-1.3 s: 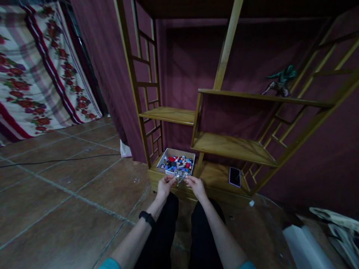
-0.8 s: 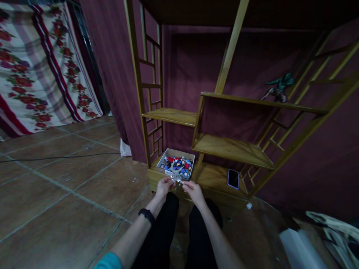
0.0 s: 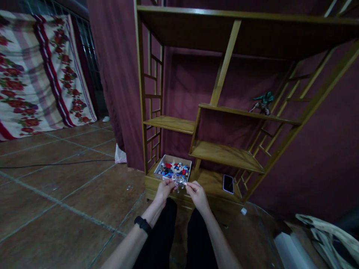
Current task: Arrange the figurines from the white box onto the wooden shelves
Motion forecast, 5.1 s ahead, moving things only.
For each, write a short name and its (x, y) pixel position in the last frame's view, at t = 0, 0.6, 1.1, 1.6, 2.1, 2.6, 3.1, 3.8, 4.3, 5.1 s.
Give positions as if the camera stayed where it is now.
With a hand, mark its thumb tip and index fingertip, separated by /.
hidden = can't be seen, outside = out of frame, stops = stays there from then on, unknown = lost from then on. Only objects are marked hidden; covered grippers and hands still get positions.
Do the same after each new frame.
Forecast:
clear glass deer figurine: (179, 180) (190, 167) (191, 166) (198, 166) (204, 165) (205, 162) (206, 162) (215, 153) (222, 150) (226, 151)
left hand: (178, 183)/(177, 183) (186, 174)/(184, 173) (190, 169)/(191, 168) (196, 171)/(197, 166) (202, 173)/(199, 169) (204, 172)/(201, 172) (204, 170)/(203, 169) (214, 160)/(212, 158) (223, 155)/(220, 154) (223, 159)/(221, 157)
right hand: (187, 186)/(184, 184) (198, 176)/(194, 174) (200, 181)/(196, 177) (205, 179)/(202, 177) (210, 179)/(207, 175) (213, 176)/(210, 173) (212, 174)/(210, 170) (221, 166)/(218, 162) (227, 164)/(223, 159) (233, 164)/(230, 161)

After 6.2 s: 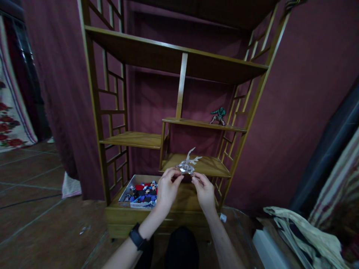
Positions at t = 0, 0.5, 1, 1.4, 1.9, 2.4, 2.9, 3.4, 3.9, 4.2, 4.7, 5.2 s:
clear glass deer figurine: (187, 167) (181, 168) (188, 163) (193, 157) (203, 135) (207, 109) (201, 104) (196, 109) stops
left hand: (182, 177)/(182, 176) (183, 176)/(181, 174) (187, 174)/(185, 172) (189, 168)/(188, 167) (199, 144)/(197, 143) (204, 118)/(201, 117) (198, 111)/(197, 111) (193, 114)/(193, 114) unknown
right hand: (196, 178)/(192, 174) (189, 182)/(185, 178) (197, 176)/(193, 171) (202, 168)/(197, 165) (211, 145)/(206, 145) (213, 117)/(210, 119) (206, 110)/(205, 112) (199, 115)/(199, 117) (199, 117)/(198, 118) (198, 119)/(198, 119) stops

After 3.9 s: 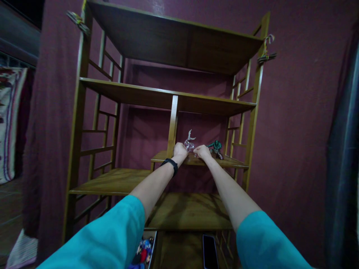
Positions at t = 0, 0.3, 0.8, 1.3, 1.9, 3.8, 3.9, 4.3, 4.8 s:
right hand: (194, 152)/(194, 153) (194, 153)/(194, 153) (194, 153)/(194, 154) (195, 155)/(195, 154) (197, 156)/(197, 155) (142, 266)/(137, 263) (142, 266)/(138, 262) (143, 262)/(140, 260) (144, 262)/(140, 261)

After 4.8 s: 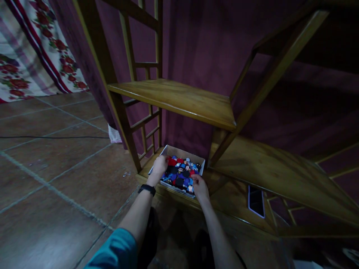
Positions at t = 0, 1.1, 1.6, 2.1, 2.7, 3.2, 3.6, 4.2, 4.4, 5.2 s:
round blue figurine base: hidden hidden hidden hidden (173, 169) (184, 180) (185, 181) (183, 183) hidden hidden
left hand: (169, 161)/(171, 160) (169, 164)/(168, 162) (168, 179)/(167, 174) (167, 176)/(167, 172) (171, 168)/(174, 166) (171, 175)/(171, 173) (169, 177)/(171, 175) (178, 178)/(179, 174) (180, 179)/(182, 175) (185, 190)/(188, 181)
right hand: (195, 180)/(190, 177) (193, 188)/(186, 184) (194, 187)/(188, 180) (193, 183)/(189, 179) (187, 186)/(184, 181) (187, 179)/(186, 177) (187, 182)/(183, 178) (188, 181)/(185, 177) (188, 175)/(187, 173) (193, 175)/(196, 170)

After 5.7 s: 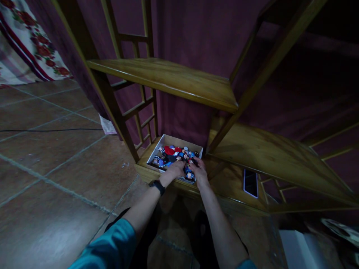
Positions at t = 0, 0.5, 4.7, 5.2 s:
left hand: (185, 177)/(186, 169) (185, 167)/(185, 162) unknown
right hand: (191, 163)/(194, 158) (192, 163)/(195, 158) (174, 164)/(169, 156) (171, 165)/(171, 158)

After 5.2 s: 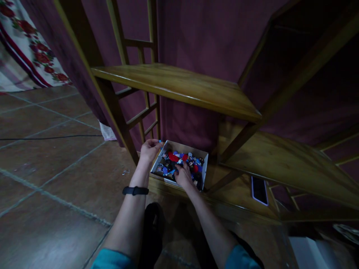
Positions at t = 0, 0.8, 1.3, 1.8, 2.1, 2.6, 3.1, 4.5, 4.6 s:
round blue figurine base: (160, 141) (166, 141) (167, 143) (175, 153) (184, 160) (191, 166) stops
small blue and white figurine: hidden hidden hidden (191, 161) (192, 168) (198, 163) stops
left hand: (164, 143)/(159, 143) (170, 142)/(165, 142) (171, 144)/(166, 143) (176, 148)/(174, 148) (183, 157)/(182, 158) (189, 161)/(190, 162) (194, 164)/(193, 164) stops
right hand: (176, 173)/(175, 165) (188, 158)/(185, 157) (185, 161)/(183, 159) (190, 162)/(188, 159) (195, 169)/(195, 166) (200, 166)/(201, 160) (200, 165)/(200, 163) (198, 169)/(200, 159) (198, 169)/(199, 159)

